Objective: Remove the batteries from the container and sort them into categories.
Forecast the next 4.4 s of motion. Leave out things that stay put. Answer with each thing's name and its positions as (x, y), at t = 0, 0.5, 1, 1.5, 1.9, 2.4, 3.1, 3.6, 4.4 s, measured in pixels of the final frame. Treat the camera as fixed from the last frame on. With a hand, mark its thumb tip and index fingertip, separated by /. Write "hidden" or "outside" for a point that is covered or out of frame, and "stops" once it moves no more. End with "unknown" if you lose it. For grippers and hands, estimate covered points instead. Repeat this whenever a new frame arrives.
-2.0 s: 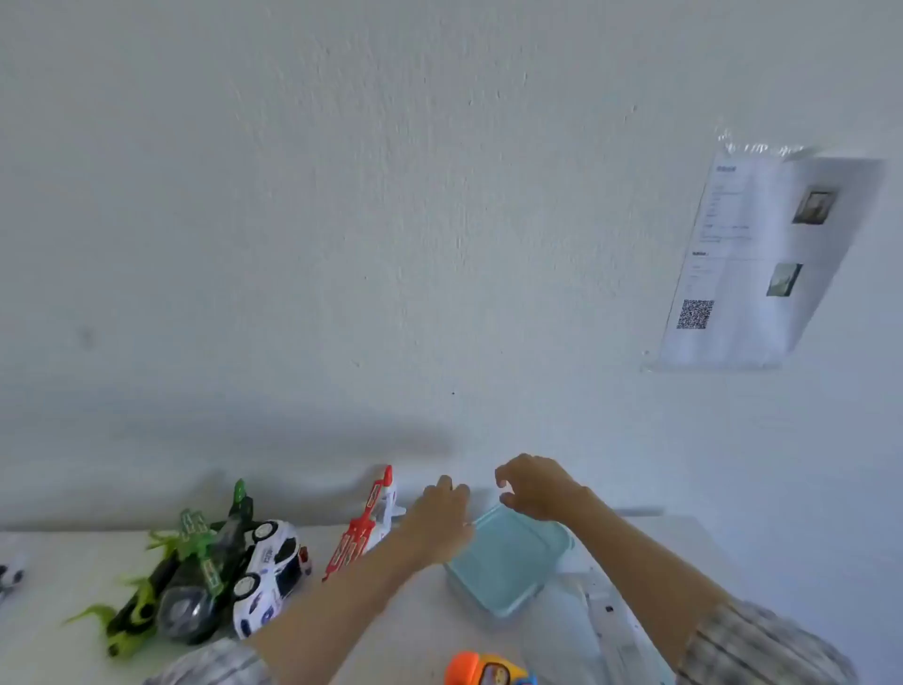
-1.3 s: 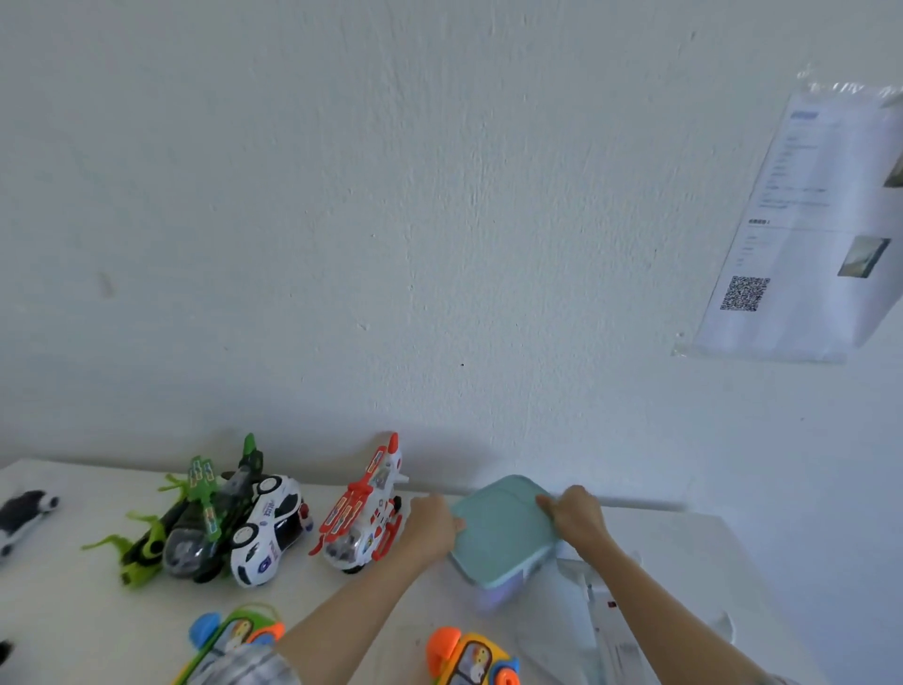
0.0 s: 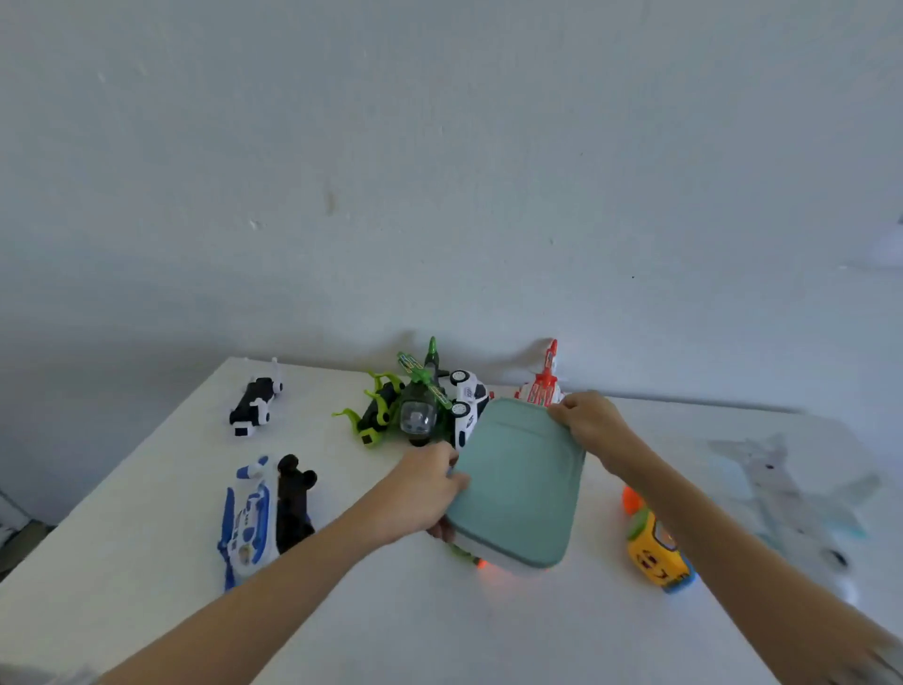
teal container lid: (518, 480) (587, 528) (578, 542) (578, 542) (578, 542) (578, 542) (576, 542) (577, 541) (587, 521)
clear plastic container: (514, 501) (587, 539) (577, 553) (577, 553) (577, 553) (577, 553) (577, 553) (577, 553) (599, 556)
green and orange toy bus: (468, 548) (468, 548) (482, 491) (396, 480) (373, 492) stops
yellow toy phone bus: (657, 544) (657, 544) (656, 506) (717, 509) (744, 522) stops
left hand: (459, 470)/(468, 474) (536, 542)/(540, 538) (513, 530)/(507, 482) (427, 493)/(399, 450) (498, 501)/(482, 454) (621, 475)/(608, 483) (636, 532)/(574, 462) (638, 563)/(571, 471) (640, 517)/(594, 470)
right hand: (553, 411)/(570, 428) (601, 452)/(608, 471) (630, 491)/(622, 476) (704, 525)/(693, 502) (690, 509)/(678, 499) (627, 531)/(634, 502) (622, 567)/(636, 499) (623, 635)/(613, 507) (630, 636)/(635, 500)

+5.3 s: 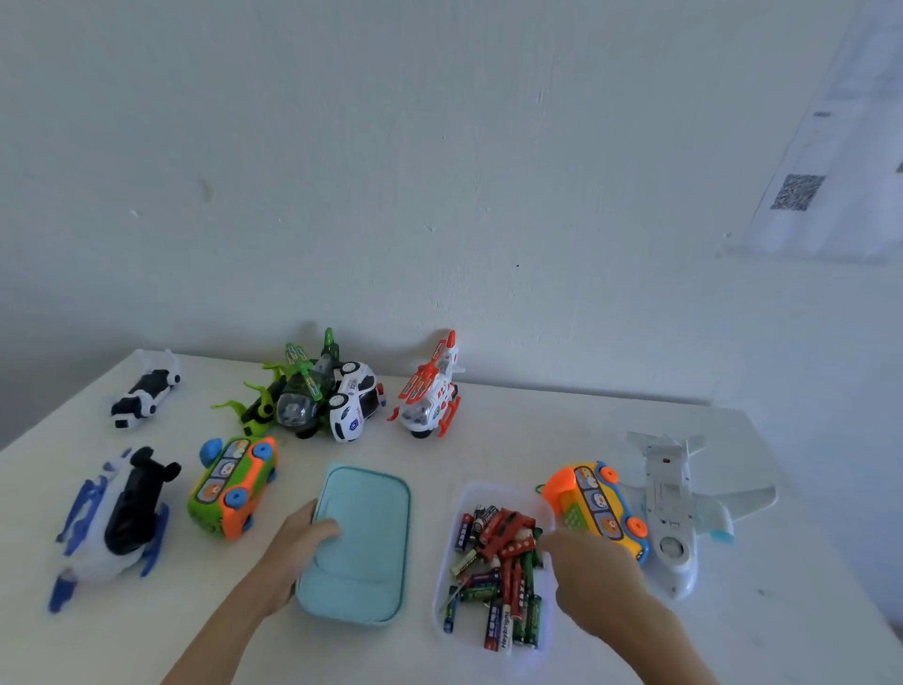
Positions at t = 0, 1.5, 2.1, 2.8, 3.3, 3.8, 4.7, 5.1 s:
bunch of red and black batteries: hidden hidden hidden hidden (379, 494) (350, 516) stops
bunch of red batteries: hidden hidden hidden hidden hidden (344, 525) (317, 550) (317, 550)
left hand: (341, 529)/(351, 515) (346, 528)/(359, 477) (483, 542)/(484, 541) (500, 517)/(484, 515) (387, 493)/(391, 495) (363, 522)/(357, 528) (472, 526)/(477, 518) (471, 522)/(482, 523)
right hand: (574, 563)/(539, 540) (419, 458)/(431, 427) (481, 599)/(517, 567) (497, 572)/(508, 564) (520, 574)/(499, 572) (387, 539)/(387, 534) (502, 546)/(524, 528) (546, 554)/(532, 527)

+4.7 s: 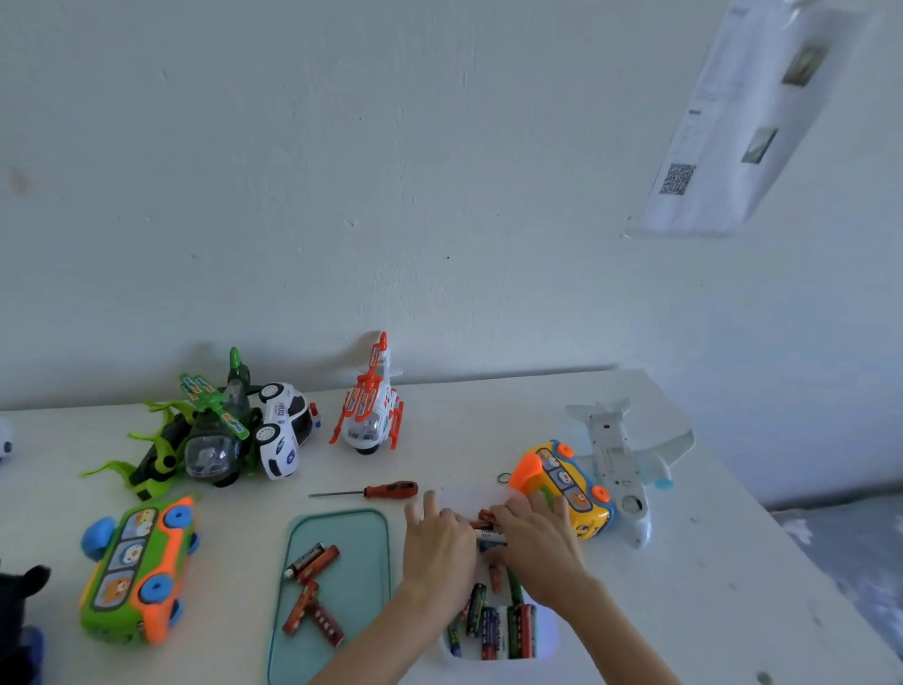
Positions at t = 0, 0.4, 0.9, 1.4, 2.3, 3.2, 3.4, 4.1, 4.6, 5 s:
bunch of black and silver batteries: hidden hidden (470, 513) (341, 594) (327, 654) stops
bunch of white and red batteries: hidden hidden (496, 528) (367, 544) (323, 606) stops
bunch of blue and green batteries: hidden hidden hidden hidden hidden (490, 577) (423, 532) (340, 545) (339, 550) (338, 554)
bunch of green batteries: hidden hidden hidden hidden hidden hidden (517, 644) (355, 577) (359, 593) (359, 593)
left hand: (454, 535)/(453, 525) (451, 532)/(459, 528) (466, 507)/(457, 530) (342, 662)/(341, 618) (479, 607)/(484, 570) (477, 569)/(482, 554) (430, 543)/(435, 513) (334, 600)/(338, 563) (385, 540)/(390, 515) (463, 526)/(479, 517)
right hand: (485, 547)/(500, 522) (527, 542)/(507, 519) (509, 533)/(504, 523) (397, 551)/(394, 534) (529, 614)/(521, 620) (533, 610)/(512, 595) (529, 616)/(523, 607) (353, 589)/(378, 583) (474, 527)/(463, 518) (495, 571)/(509, 565)

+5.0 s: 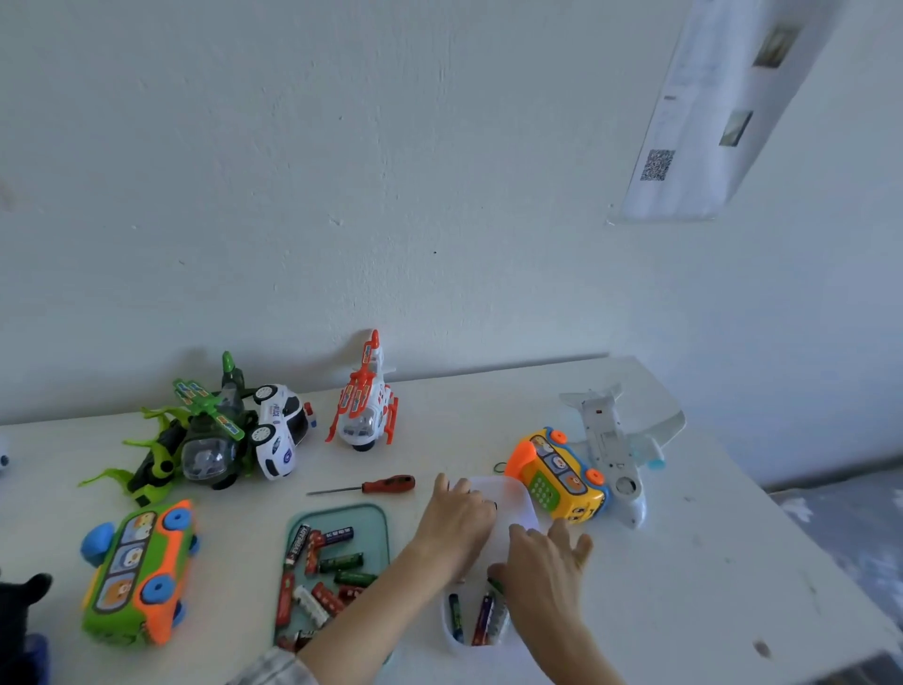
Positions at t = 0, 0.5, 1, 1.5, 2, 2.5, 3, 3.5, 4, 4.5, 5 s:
bunch of dark batteries: hidden (489, 526) (334, 547) (372, 613) hidden hidden hidden hidden hidden hidden hidden
bunch of green and black batteries: (498, 582) (498, 576) (490, 540) (369, 525) hidden hidden hidden hidden hidden hidden hidden
bunch of gold and dark batteries: hidden hidden hidden hidden (447, 556) (454, 570) (451, 580) (453, 523) (332, 534) (324, 548) hidden
bunch of red and white batteries: hidden hidden hidden hidden (480, 622) (475, 621) (482, 626) (479, 623) (382, 545) (348, 535) hidden
left hand: (462, 515)/(477, 506) (466, 510)/(470, 509) (349, 558)/(348, 555) (375, 616)/(379, 578) (394, 552)/(404, 534) (448, 543)/(468, 546) (445, 542)/(434, 558) (437, 498)/(434, 504) (335, 527)/(332, 514) (333, 552)/(326, 535) (381, 531)/(381, 520)
right hand: (494, 557)/(508, 551) (491, 579)/(504, 575) (475, 540)/(488, 545) (358, 531)/(381, 536) (441, 498)/(443, 482) (488, 627)/(467, 605) (493, 637)/(493, 613) (494, 638)/(502, 616) (383, 567)/(404, 556) (350, 538)/(363, 540) (438, 523)/(433, 514)

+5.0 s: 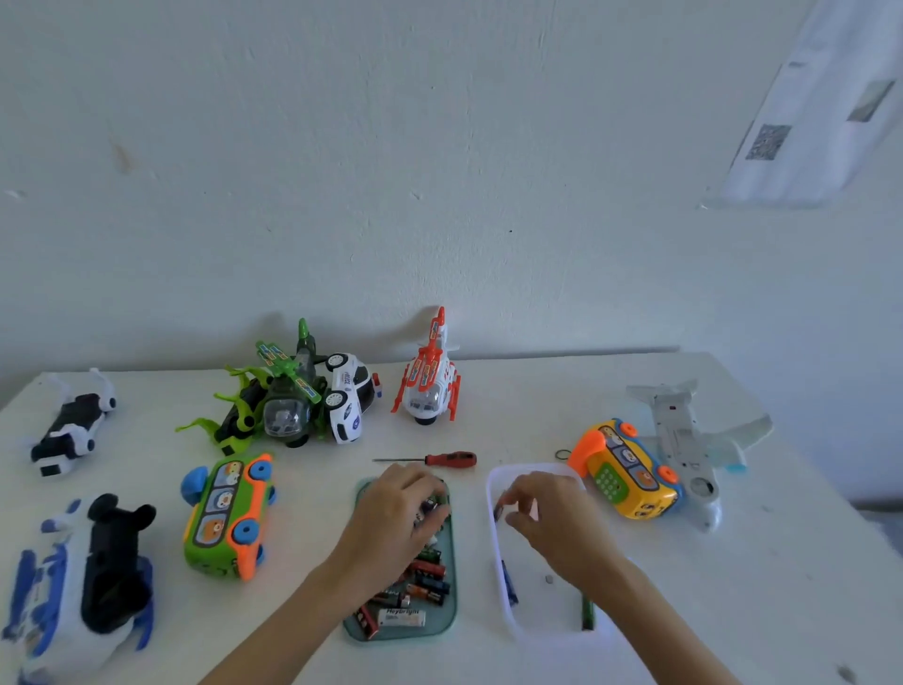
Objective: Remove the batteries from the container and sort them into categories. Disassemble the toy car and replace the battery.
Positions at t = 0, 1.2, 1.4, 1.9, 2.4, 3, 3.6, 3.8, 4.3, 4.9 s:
green and orange toy bus: (229, 516) (229, 516) (229, 516) (229, 516) (229, 516) (229, 516) (234, 510) (238, 511) (296, 514) (279, 503)
green battery cover: hidden hidden hidden hidden hidden hidden hidden hidden (325, 497) (283, 516)
bunch of green batteries: (587, 612) (497, 515) (493, 506) (430, 544) hidden hidden hidden hidden hidden hidden
left hand: (448, 504)/(447, 493) (405, 527)/(406, 522) (392, 579)/(387, 567) (394, 560)/(364, 508) (360, 557)/(351, 501) (352, 535)/(358, 501) (270, 552)/(202, 503) (270, 537)/(209, 500) (258, 495)/(276, 498) (319, 483)/(245, 482)
right hand: (506, 503)/(499, 493) (516, 515)/(506, 510) (497, 505)/(494, 504) (425, 545)/(429, 562) (385, 568)/(397, 548) (345, 638)/(366, 568) (371, 615)/(389, 536) (371, 615)/(391, 533) (325, 600)/(376, 474) (325, 566)/(318, 504)

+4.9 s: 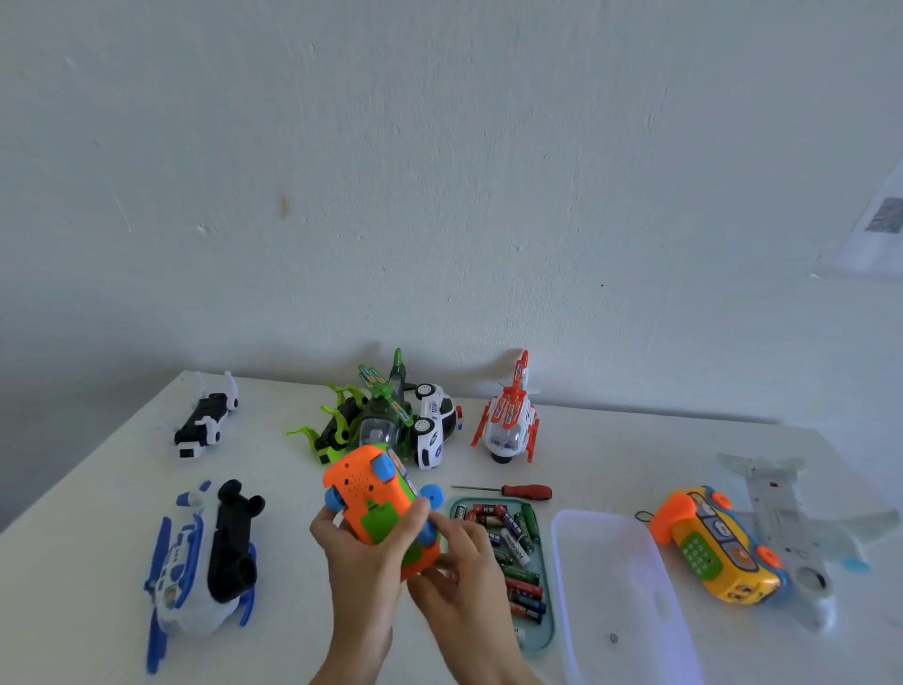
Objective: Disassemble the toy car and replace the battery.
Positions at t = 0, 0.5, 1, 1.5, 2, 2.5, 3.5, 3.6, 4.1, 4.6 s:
green and orange toy bus: (382, 511) (383, 520) (406, 547) (422, 552) (418, 552) (413, 555) (471, 562) (479, 553) (497, 539) (530, 530)
red-handled screwdriver: (508, 490) (508, 490) (530, 463) (460, 495) (482, 508) (517, 525) (559, 584) (565, 581) (631, 502) (624, 499)
green battery cover: (384, 524) (364, 533) (384, 552) (398, 560) (394, 563) (381, 565) (350, 590) stops
left hand: (419, 499)/(354, 487) (400, 566)/(368, 499) (425, 585)/(394, 514) (443, 562)/(418, 528) (438, 561)/(411, 529) (422, 558)/(405, 533) (382, 546)/(359, 516) (415, 556)/(401, 495) (509, 601)/(466, 513) (525, 583)/(500, 509)
right hand: (415, 580)/(414, 519) (537, 486)/(531, 479) (531, 449)/(538, 449) (448, 484)/(458, 484) (505, 478)/(502, 489) (524, 496)/(521, 519) (507, 542)/(544, 553) (516, 537)/(556, 552) (619, 429)/(621, 479) (619, 424)/(647, 465)

